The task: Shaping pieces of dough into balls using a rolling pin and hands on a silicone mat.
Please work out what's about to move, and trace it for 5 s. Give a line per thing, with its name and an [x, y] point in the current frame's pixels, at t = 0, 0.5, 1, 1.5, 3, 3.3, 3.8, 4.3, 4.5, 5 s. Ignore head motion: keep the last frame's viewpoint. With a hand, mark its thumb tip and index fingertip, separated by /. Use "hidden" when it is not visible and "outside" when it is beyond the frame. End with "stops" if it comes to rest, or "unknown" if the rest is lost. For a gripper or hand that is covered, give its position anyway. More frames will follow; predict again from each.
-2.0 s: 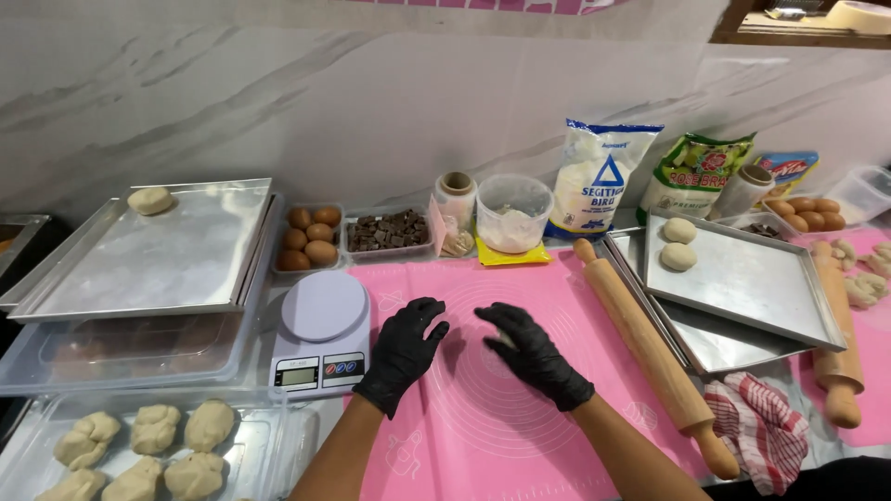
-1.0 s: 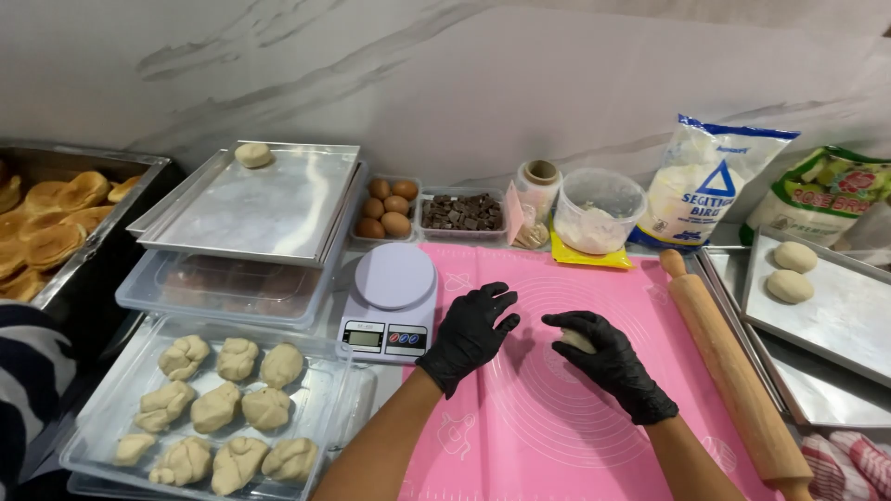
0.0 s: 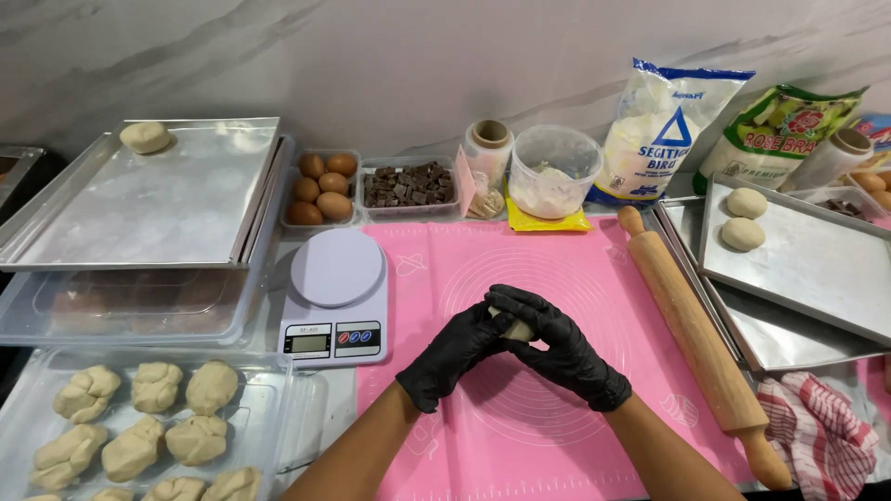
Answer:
pale dough ball: [514, 326] [507, 331] [501, 332] [513, 312] [521, 343] [513, 342] [525, 347] [519, 357] [503, 342] [480, 340]
left hand: [526, 313]/[520, 302] [511, 306]/[523, 331] [500, 308]/[512, 320] [522, 310]/[517, 280] [518, 356]/[533, 350] [512, 335]/[531, 322] [475, 298]/[522, 303] [476, 293]/[535, 297] [489, 304]/[524, 295] [475, 290]/[501, 315]
right hand: [493, 344]/[489, 296] [510, 340]/[501, 298] [503, 336]/[493, 296] [505, 351]/[519, 270] [506, 343]/[498, 307] [503, 337]/[489, 305] [511, 331]/[499, 313] [503, 340]/[498, 333] [494, 352]/[486, 320] [507, 341]/[516, 289]

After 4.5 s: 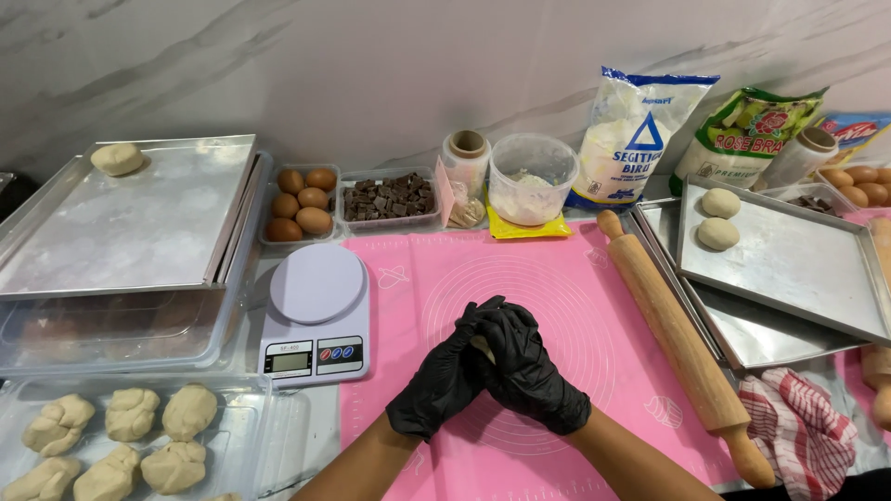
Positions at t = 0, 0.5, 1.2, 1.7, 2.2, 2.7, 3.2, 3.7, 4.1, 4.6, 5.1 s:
pale dough ball: [483, 347] [461, 346] hidden hidden [448, 342] [476, 339] [504, 336] [504, 329] [504, 325] [504, 319] [517, 340]
left hand: [468, 309]/[504, 298] [455, 296]/[481, 319] [444, 303]/[496, 297] [447, 301]/[525, 307] [446, 295]/[465, 322] [446, 307]/[504, 307] [441, 298]/[493, 305] [397, 287]/[427, 270] [408, 291]/[440, 277] [404, 288]/[440, 276] [425, 290]/[443, 276]
right hand: [474, 358]/[465, 326] [486, 345]/[493, 293] [476, 356]/[465, 337] [480, 376]/[465, 350] [474, 382]/[472, 330] [495, 344]/[475, 331] [484, 334]/[477, 309] [493, 326]/[477, 294] [474, 346]/[467, 302] [480, 339]/[483, 289] [503, 332]/[498, 296]

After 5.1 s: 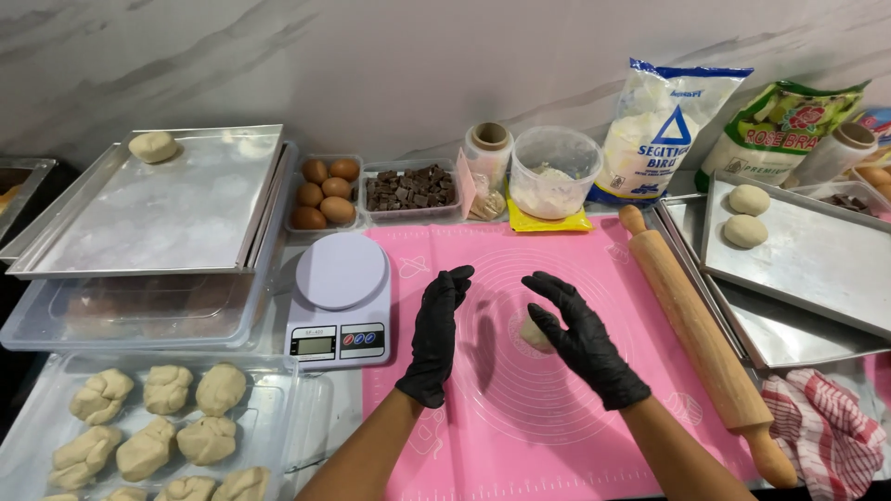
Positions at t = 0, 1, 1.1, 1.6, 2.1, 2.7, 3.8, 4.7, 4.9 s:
left hand: [446, 281]/[464, 268] [436, 279]/[461, 267] [435, 279]/[460, 266] [434, 278]/[457, 265] [428, 276]/[454, 263] [459, 282]/[460, 261] [479, 317]/[468, 275] stops
right hand: [522, 324]/[518, 289] [490, 379]/[476, 323] [504, 336]/[505, 283] [507, 370]/[507, 334] [506, 359]/[518, 291] [502, 375]/[517, 314] [505, 370]/[487, 328] [530, 347]/[524, 311] [510, 356]/[494, 307]

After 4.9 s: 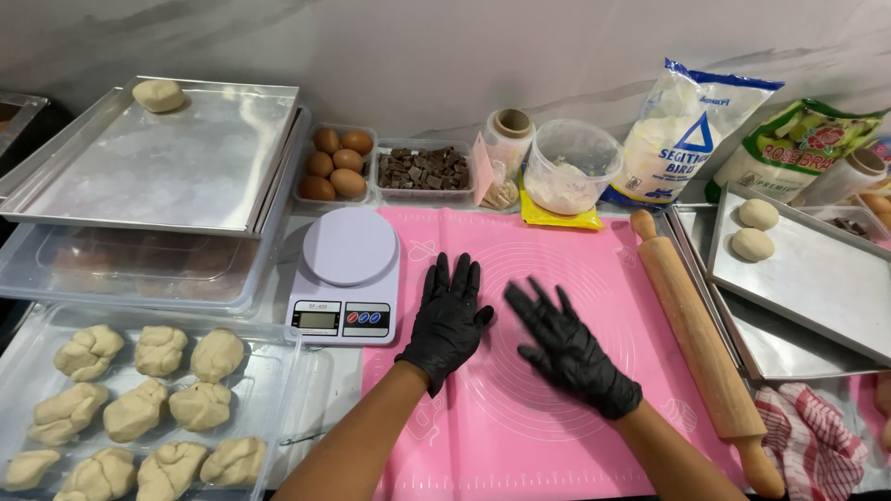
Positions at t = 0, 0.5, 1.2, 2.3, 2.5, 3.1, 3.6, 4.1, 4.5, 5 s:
pale dough ball: hidden [556, 335] [544, 322] [527, 336] [527, 337] [531, 322] [549, 309] [551, 329] [559, 319] [559, 316]
right hand: [521, 350]/[509, 299] [555, 339]/[559, 289] [527, 353]/[539, 286] [506, 364]/[501, 315] [510, 381]/[497, 334] [514, 351]/[499, 323] [532, 327]/[531, 291] [529, 349]/[536, 303] [537, 351]/[548, 289] [567, 331]/[580, 267]

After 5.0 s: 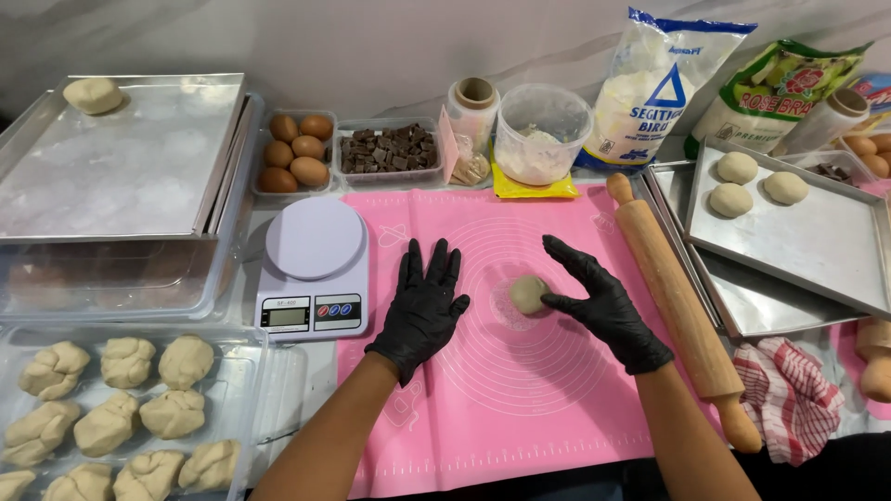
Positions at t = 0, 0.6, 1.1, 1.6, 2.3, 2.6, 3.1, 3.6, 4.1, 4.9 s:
pale dough ball: [529, 295] [507, 305] [516, 301] [517, 301] [519, 301] [519, 300] [523, 301] hidden hidden [523, 317]
right hand: [538, 309]/[548, 243] [499, 328]/[502, 279] [502, 327]/[495, 268] [490, 353]/[475, 308] [551, 290]/[561, 225] [500, 322]/[496, 275] [504, 333]/[505, 274] [484, 346]/[471, 321] [485, 333]/[478, 305] [532, 332]/[524, 260]

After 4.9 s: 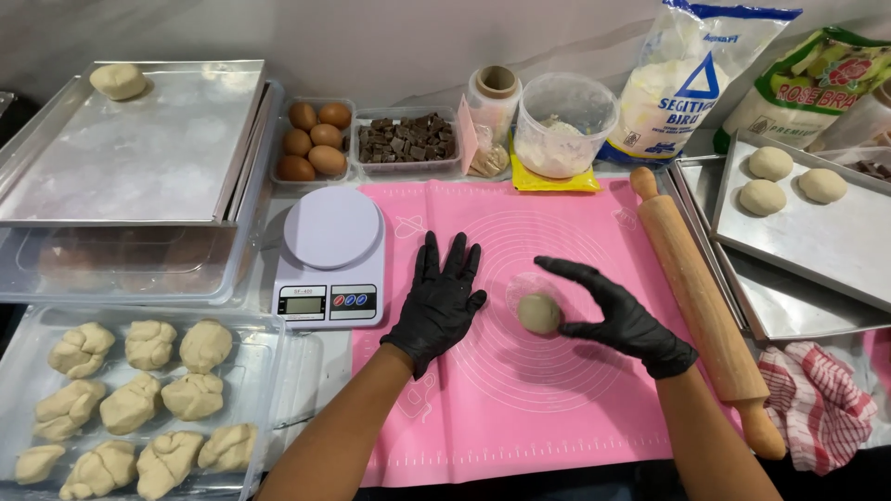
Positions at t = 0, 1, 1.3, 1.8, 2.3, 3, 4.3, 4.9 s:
pale dough ball: [540, 313] [535, 311] [538, 306] [534, 292] [521, 300] [539, 297] stops
right hand: [549, 329]/[543, 255] [520, 329]/[510, 287] [519, 327]/[514, 272] [534, 288]/[515, 254] [499, 342]/[490, 299] [520, 321]/[513, 272] [531, 298]/[511, 262] [514, 331]/[517, 269]

